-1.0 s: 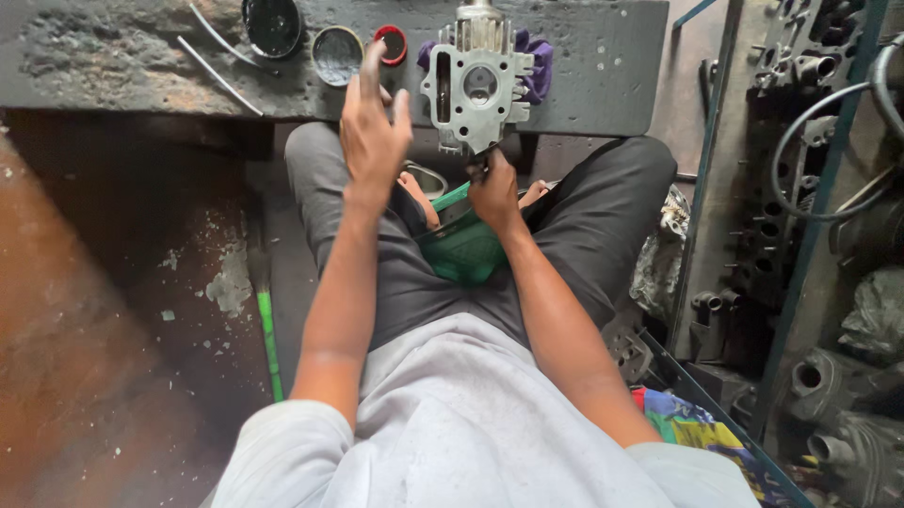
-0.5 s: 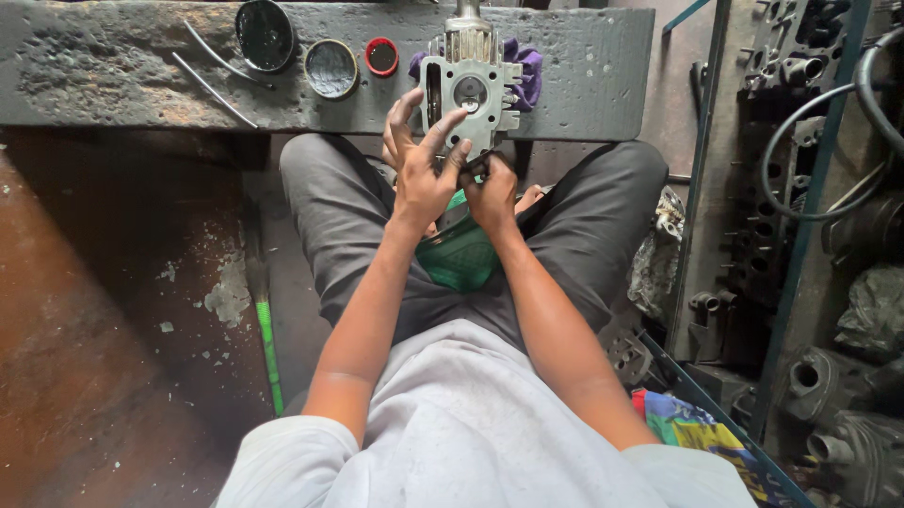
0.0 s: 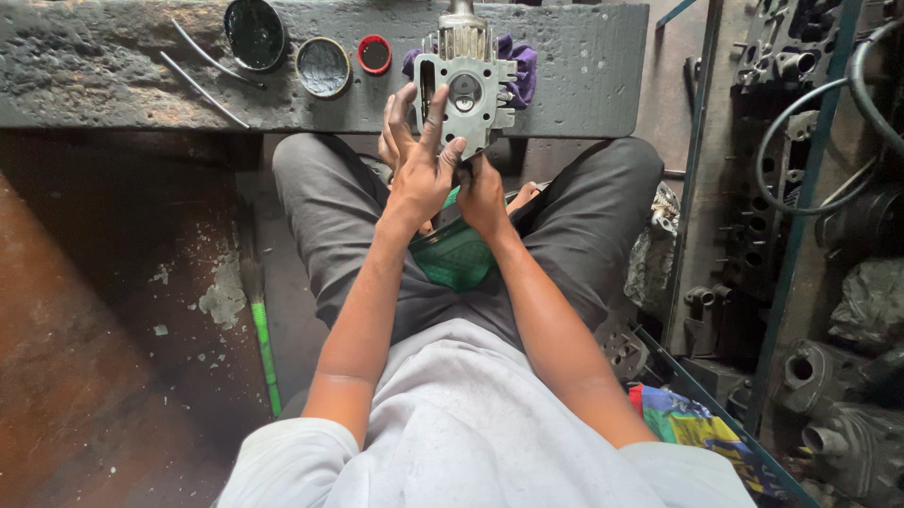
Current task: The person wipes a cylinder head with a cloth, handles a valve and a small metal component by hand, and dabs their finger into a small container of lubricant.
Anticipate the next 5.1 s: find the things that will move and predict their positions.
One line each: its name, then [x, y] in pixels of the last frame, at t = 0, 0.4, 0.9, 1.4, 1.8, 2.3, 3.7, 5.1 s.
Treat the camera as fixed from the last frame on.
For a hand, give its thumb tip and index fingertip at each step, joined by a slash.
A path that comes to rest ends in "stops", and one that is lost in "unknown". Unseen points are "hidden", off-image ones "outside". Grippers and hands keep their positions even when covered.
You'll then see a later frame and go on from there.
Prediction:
left hand: [462, 143]/[445, 95] [464, 145]/[455, 109] [410, 137]/[363, 104] [462, 176]/[462, 175] [469, 173]/[462, 169] [466, 179]/[457, 180] [461, 157]/[474, 165] [460, 164]/[475, 172]
right hand: [462, 169]/[461, 146] [462, 169]/[464, 165] [456, 173]/[470, 164] [468, 199]/[482, 170] [473, 189]/[486, 175] [486, 164]/[485, 162] [447, 184]/[438, 182] [501, 139]/[487, 133]

